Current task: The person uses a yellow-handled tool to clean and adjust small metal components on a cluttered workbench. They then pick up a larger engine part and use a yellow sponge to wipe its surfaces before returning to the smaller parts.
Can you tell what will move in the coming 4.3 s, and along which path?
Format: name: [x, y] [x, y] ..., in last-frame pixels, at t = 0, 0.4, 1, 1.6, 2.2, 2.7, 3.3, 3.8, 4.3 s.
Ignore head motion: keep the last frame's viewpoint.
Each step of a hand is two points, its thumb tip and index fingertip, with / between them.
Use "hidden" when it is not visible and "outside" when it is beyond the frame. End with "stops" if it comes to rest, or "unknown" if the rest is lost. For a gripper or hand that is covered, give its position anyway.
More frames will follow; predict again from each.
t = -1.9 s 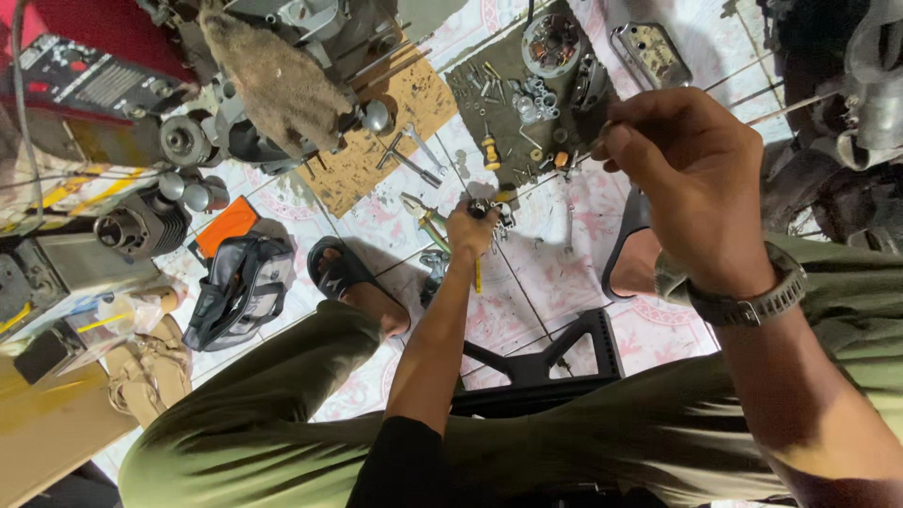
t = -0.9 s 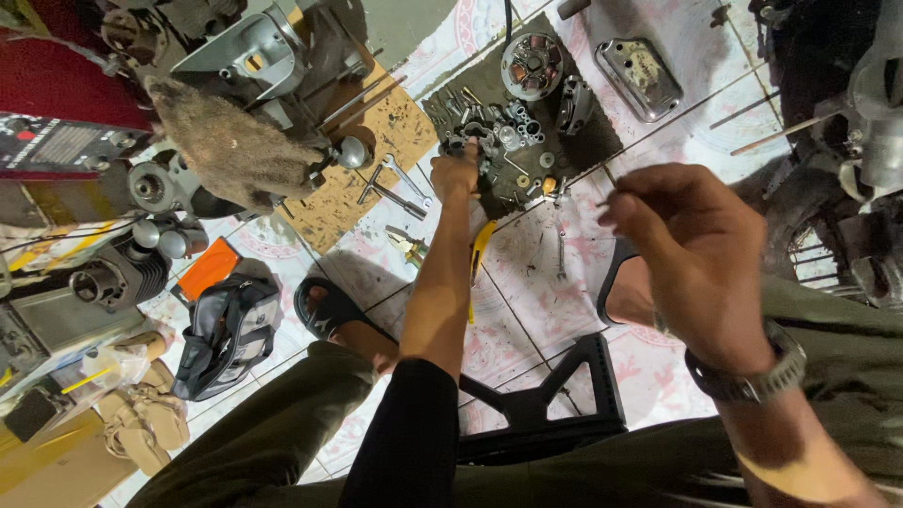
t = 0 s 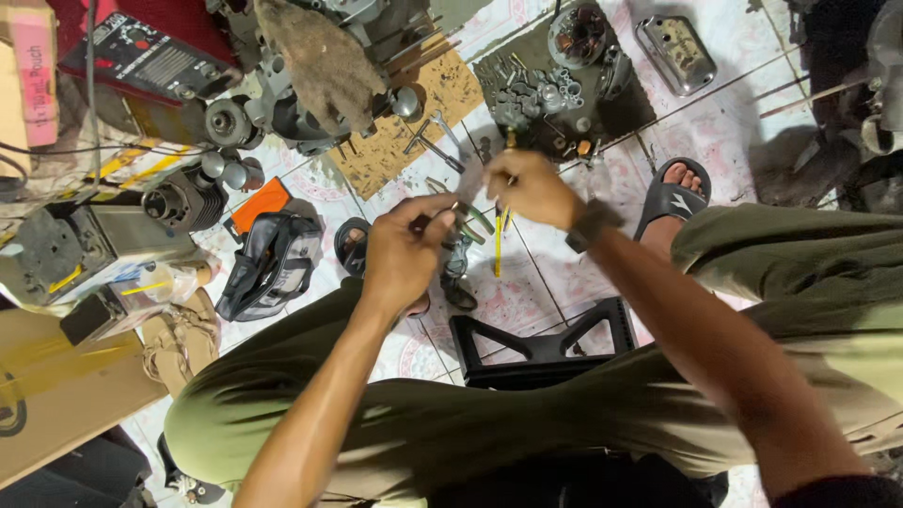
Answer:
small brass carburetor jet: [457, 206] [454, 202] [439, 192] [471, 196] [456, 205] [440, 214] [434, 223] [441, 219] [435, 208]
yellow-handled wire brush: [498, 250] [497, 226] [507, 205] [527, 185] [509, 200] [507, 204] [492, 216] [502, 209] [522, 161]
left hand: [453, 215]/[458, 199] [450, 207]/[451, 195] [435, 189]/[440, 179] [457, 190]/[467, 190] [441, 194]/[452, 200] [427, 205]/[441, 210] [418, 212]/[434, 219] [424, 211]/[438, 216] [427, 201]/[432, 199]
right hand: [493, 184]/[483, 187] [501, 260]/[507, 257] [509, 230]/[514, 197] [564, 177]/[540, 199] [529, 181]/[535, 209] [523, 190]/[526, 211] [511, 193]/[518, 216] [510, 190]/[520, 216] [535, 168]/[518, 178]

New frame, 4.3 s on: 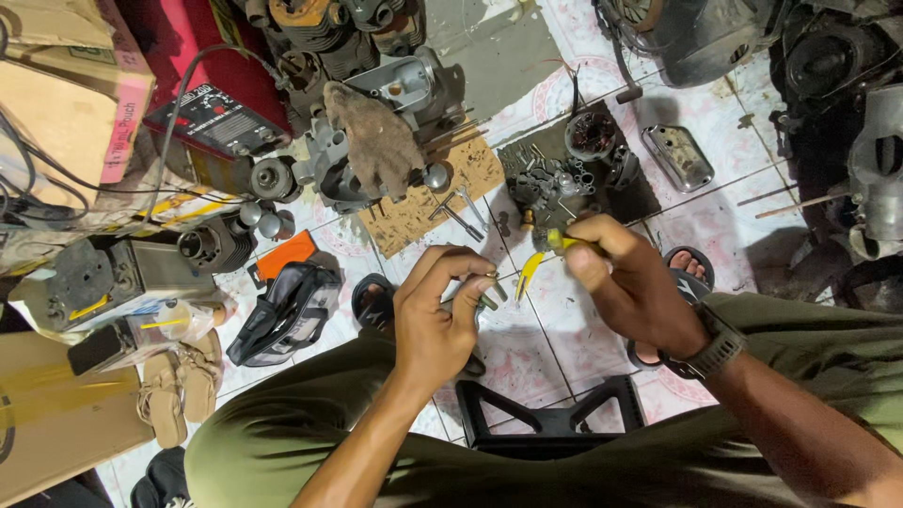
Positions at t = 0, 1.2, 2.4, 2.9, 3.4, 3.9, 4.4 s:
small brass carburetor jet: [492, 277] [498, 293] [501, 289] [502, 297] [504, 295] [508, 301] [503, 290]
yellow-handled wire brush: [567, 244] [545, 285] [550, 277] [548, 284] [547, 285] [547, 283] [570, 268]
left hand: [486, 270]/[490, 269] [482, 282]/[496, 288] [490, 286]/[495, 281] [492, 293]/[500, 289] [493, 292]/[501, 291] [503, 300]/[502, 301] [495, 286]/[501, 288]
right hand: [580, 252]/[562, 258] [559, 286]/[549, 277] [557, 278]/[545, 269] [558, 283]/[542, 282] [554, 282]/[542, 283] [555, 286]/[540, 286] [582, 278]/[565, 267]

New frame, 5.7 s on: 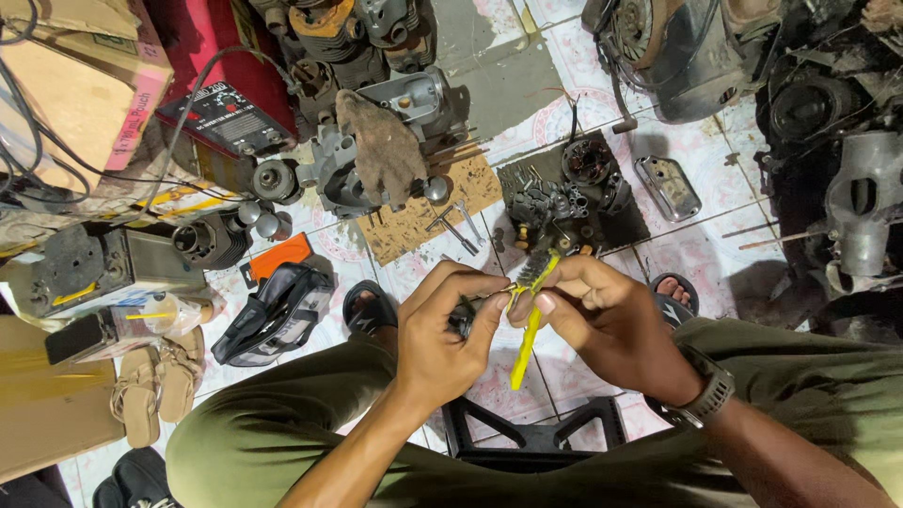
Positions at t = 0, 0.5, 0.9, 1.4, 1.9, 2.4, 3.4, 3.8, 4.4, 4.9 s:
yellow-handled wire brush: [536, 308] [532, 310] [532, 307] [538, 301] [539, 297] [538, 306] [542, 306] [543, 317] [546, 318] [567, 281]
right hand: [538, 298]/[528, 285] [528, 301]/[525, 289] [530, 303]/[525, 287] [542, 300]/[538, 287] [544, 299]/[539, 291] [539, 305]/[532, 295] [539, 302]/[537, 288] [538, 302]/[532, 294] [540, 305]/[536, 295] [559, 282]/[561, 269]

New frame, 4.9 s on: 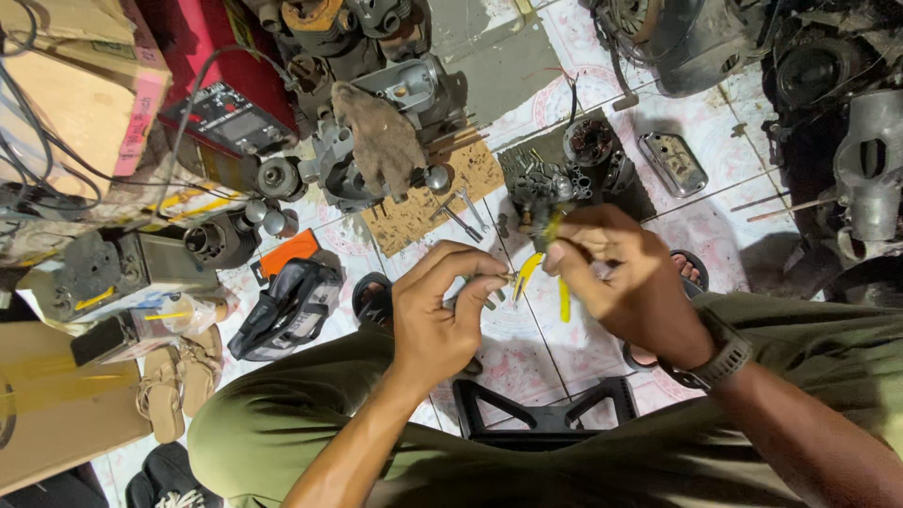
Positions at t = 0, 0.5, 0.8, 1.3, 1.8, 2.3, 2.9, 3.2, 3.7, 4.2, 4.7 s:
small brass carburetor jet: [506, 277] [492, 284] [495, 284] [497, 288] [507, 282] [520, 278] [528, 271] [530, 273] [528, 279] [530, 269] [492, 248]
yellow-handled wire brush: [559, 257] [556, 280] [538, 290] [553, 271] [563, 267] [589, 260] [585, 270] [585, 275] [587, 270] [597, 260] [546, 255]
left hand: [497, 270]/[504, 271] [490, 279]/[489, 281] [489, 275]/[488, 275] [487, 273]/[491, 279] [498, 278]/[511, 275] [507, 280]/[517, 257] [533, 289]/[519, 247] [539, 287]/[529, 248] [525, 287]/[538, 251] [526, 284]/[521, 250] [490, 268]/[482, 247]
right hand: [551, 258]/[553, 245] [554, 296]/[555, 270] [544, 300]/[552, 291] [544, 288]/[552, 281] [553, 300]/[568, 270] [538, 281]/[561, 260] [542, 278]/[568, 261] [542, 279]/[568, 261] [538, 274]/[575, 263] [534, 269]/[575, 262] [547, 263]/[522, 229]

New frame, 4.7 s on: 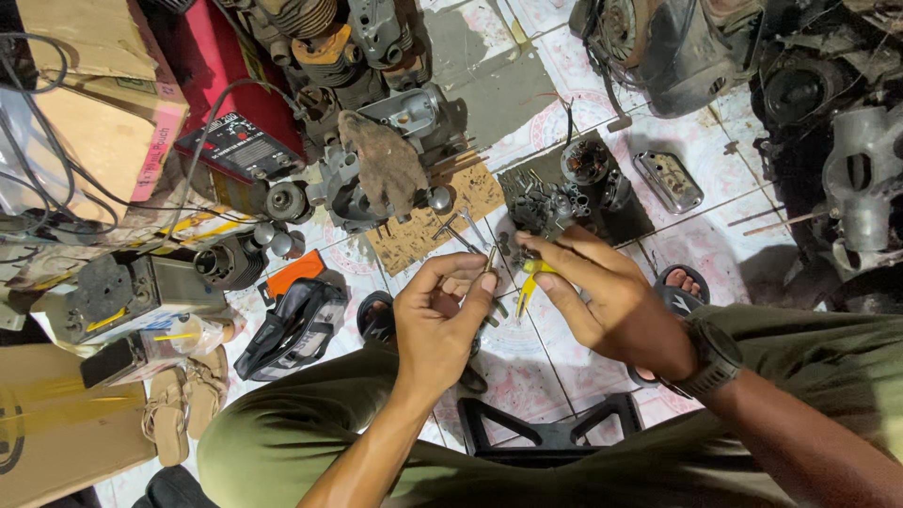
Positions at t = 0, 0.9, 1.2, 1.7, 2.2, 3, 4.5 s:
small brass carburetor jet: [491, 261] [499, 263] [499, 262] [494, 259] [492, 260] [515, 296] [498, 284]
yellow-handled wire brush: [542, 267] [526, 267] [526, 269] [537, 259] [540, 243] [580, 285] [545, 281]
left hand: [490, 281]/[482, 260] [496, 280]/[493, 266] [491, 278]/[492, 264] [486, 274]/[489, 267] [487, 277]/[489, 270] [507, 292]/[510, 283] [498, 288]/[494, 278]
right hand: [542, 274]/[518, 242] [528, 268]/[513, 248] [526, 269]/[513, 251] [535, 266]/[524, 245] [542, 263]/[535, 244] [533, 302]/[530, 286] [550, 295]/[544, 273]

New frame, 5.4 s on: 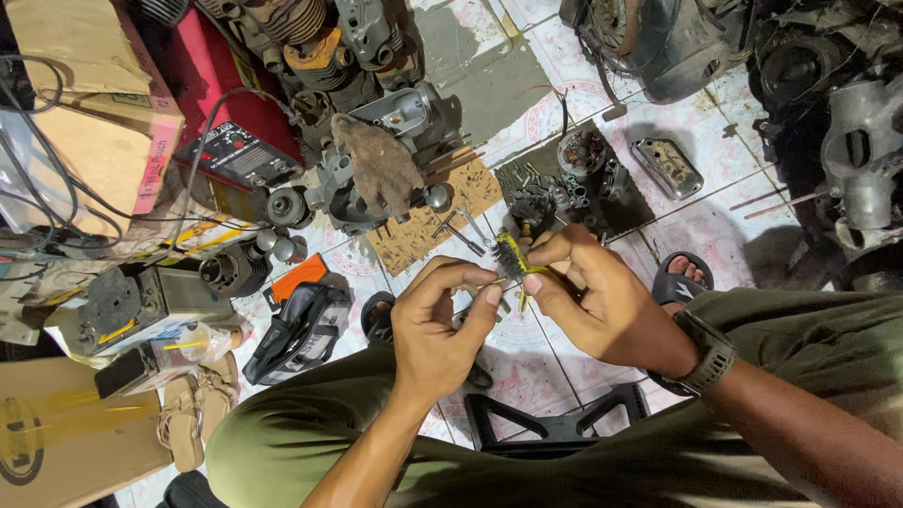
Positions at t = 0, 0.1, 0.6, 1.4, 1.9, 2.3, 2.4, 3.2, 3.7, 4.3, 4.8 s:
yellow-handled wire brush: [533, 270] [533, 269] [538, 266] [540, 271] [539, 270] [539, 272] [539, 274] [533, 274] [530, 269] [530, 267] [576, 245]
right hand: [532, 284]/[526, 260] [532, 286]/[527, 263] [532, 279]/[531, 257] [530, 283]/[533, 259] [530, 282]/[533, 260] [531, 283]/[535, 262] [534, 285]/[534, 262] [530, 292]/[529, 266] [532, 288]/[528, 267] [535, 284]/[531, 264] [567, 262]/[562, 239]

